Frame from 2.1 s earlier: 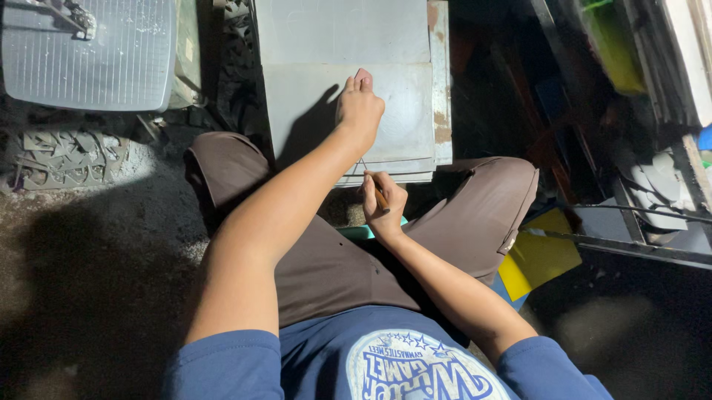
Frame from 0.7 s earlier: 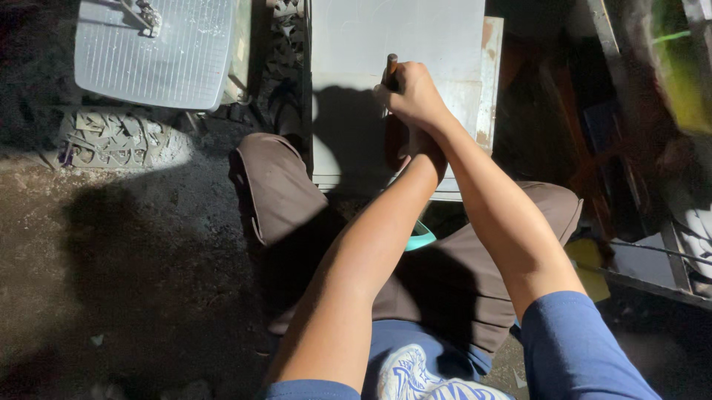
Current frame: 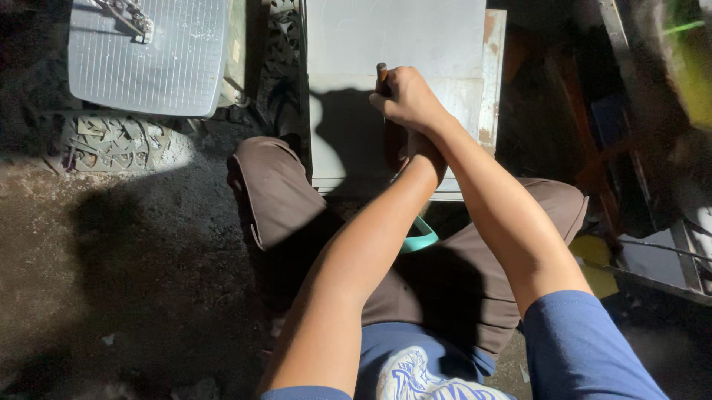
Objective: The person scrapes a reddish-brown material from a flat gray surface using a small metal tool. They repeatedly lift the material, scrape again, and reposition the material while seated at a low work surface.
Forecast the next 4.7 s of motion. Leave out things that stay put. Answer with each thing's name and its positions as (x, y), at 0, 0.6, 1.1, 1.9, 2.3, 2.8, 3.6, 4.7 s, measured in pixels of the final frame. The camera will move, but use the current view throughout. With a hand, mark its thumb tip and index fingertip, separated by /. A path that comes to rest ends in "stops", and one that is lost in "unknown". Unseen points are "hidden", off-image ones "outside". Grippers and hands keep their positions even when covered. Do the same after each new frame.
wooden-handled metal awl: (384, 88) (397, 70) (424, 55) (477, 58) (453, 205) (373, 169) (373, 172) (413, 212)
left hand: (418, 158)/(421, 136) (419, 153)/(421, 128) (421, 145)/(422, 115) (424, 137)/(419, 126) (390, 146)/(404, 115) (396, 142)/(406, 111) (397, 144)/(408, 118) (396, 141)/(404, 125)
right hand: (374, 99)/(388, 98) (389, 77)/(402, 83) (414, 61)/(421, 68) (465, 50)/(470, 56) (445, 206)/(441, 190) (364, 165)/(368, 152) (364, 186)/(369, 178) (406, 210)/(406, 206)

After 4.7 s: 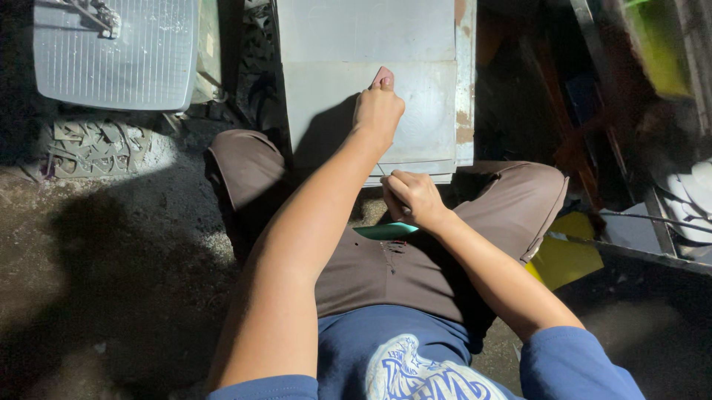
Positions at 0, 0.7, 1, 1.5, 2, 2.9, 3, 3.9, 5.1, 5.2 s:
reddish-brown curved template: (375, 109) (376, 109) (376, 111) (349, 110) (332, 109) (334, 119) (349, 94) (343, 113) stops
wooden-handled metal awl: (395, 192) (415, 179) (487, 147) (478, 132) (475, 126) (472, 129) (474, 129) (473, 129) (466, 131) (466, 131)
left hand: (378, 125)/(384, 109) (383, 111)/(386, 107) (369, 131)/(381, 97) (324, 78)/(322, 77) (340, 111)/(331, 79) (348, 118)/(339, 98) (349, 103)/(348, 90) (340, 136)/(342, 107) (349, 155)/(341, 89) (349, 155)/(341, 89)
right hand: (389, 191)/(388, 186) (410, 176)/(406, 173) (479, 139)/(473, 141) (472, 123)/(466, 125) (467, 115)/(462, 117) (466, 120)/(461, 119) (467, 121)/(462, 120) (466, 122)/(460, 123) (460, 123)/(455, 125) (460, 124)/(455, 126)

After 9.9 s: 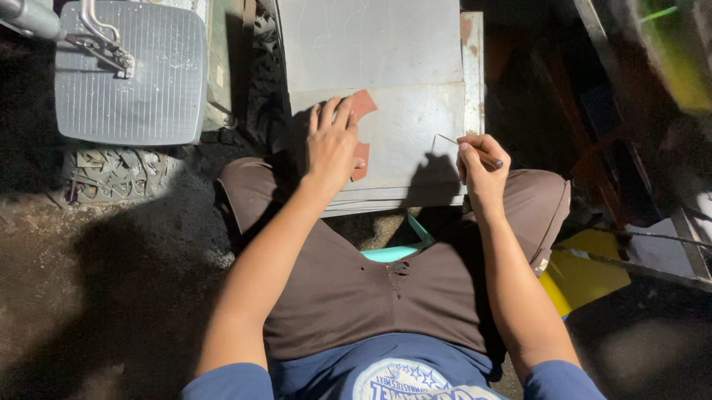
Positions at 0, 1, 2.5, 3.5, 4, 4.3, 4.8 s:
wooden-handled metal awl: (471, 150) (407, 100) (413, 114) (414, 124) (408, 127) (401, 132) (399, 132)
left hand: (359, 164)/(349, 115) (349, 147)/(351, 134) (348, 150)/(351, 135) (353, 158)/(351, 138) (353, 161)/(350, 139) (353, 150)/(353, 129) (350, 137)/(352, 130)
right hand: (463, 143)/(459, 145) (400, 92)/(397, 97) (405, 105)/(404, 117) (408, 116)/(405, 124) (402, 117)/(398, 124) (394, 122)/(392, 127) (393, 122)/(394, 125)

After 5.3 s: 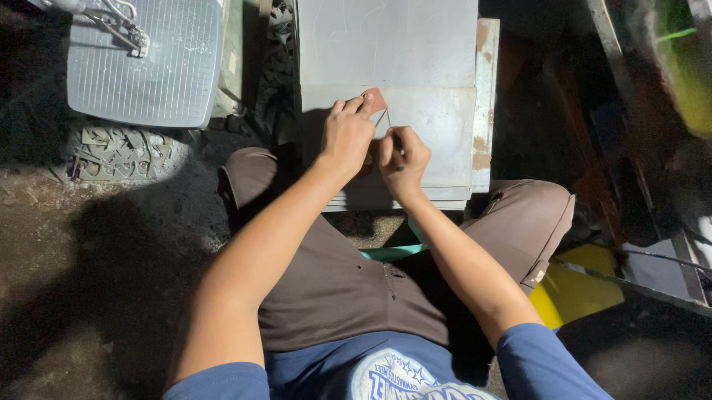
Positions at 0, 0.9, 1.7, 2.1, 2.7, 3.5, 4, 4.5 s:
wooden-handled metal awl: (394, 139) (384, 156) (414, 128) (418, 127) (412, 152) (404, 166) (396, 176) (389, 192)
left hand: (359, 143)/(360, 134) (362, 125)/(369, 95) (356, 146)/(366, 94) (360, 150)/(366, 118) (363, 159)/(365, 95) stops
right hand: (389, 132)/(391, 135) (380, 145)/(380, 156) (401, 124)/(406, 133) (405, 123)/(410, 133) (408, 142)/(408, 154) (399, 157)/(396, 167) (392, 166)/(390, 174) (386, 182)/(386, 188)

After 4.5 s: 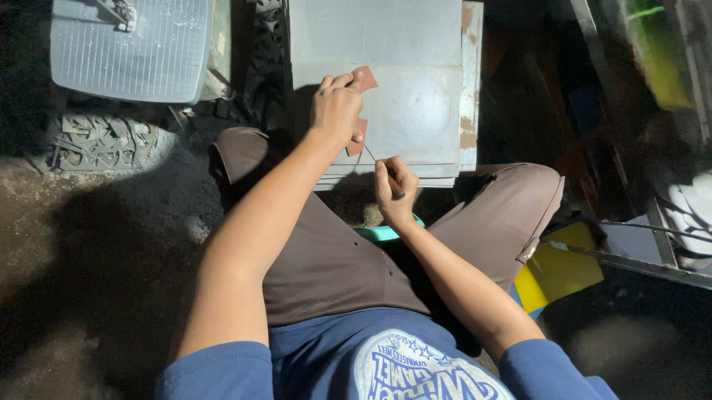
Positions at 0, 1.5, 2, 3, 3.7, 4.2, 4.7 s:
wooden-handled metal awl: (384, 172) (367, 185) (361, 187) (374, 78) (376, 79) (391, 33) (318, 80)
left hand: (353, 140)/(355, 77) (358, 116)/(364, 106) (358, 117)/(363, 108) (366, 124)/(365, 106) (370, 123)/(363, 93) (350, 139)/(357, 111) (353, 138)/(359, 108)
right hand: (380, 163)/(380, 169) (363, 173)/(365, 178) (357, 179)/(356, 180) (372, 104)/(362, 76) (372, 104)/(366, 81) (378, 35)/(368, 11) (314, 92)/(322, 86)

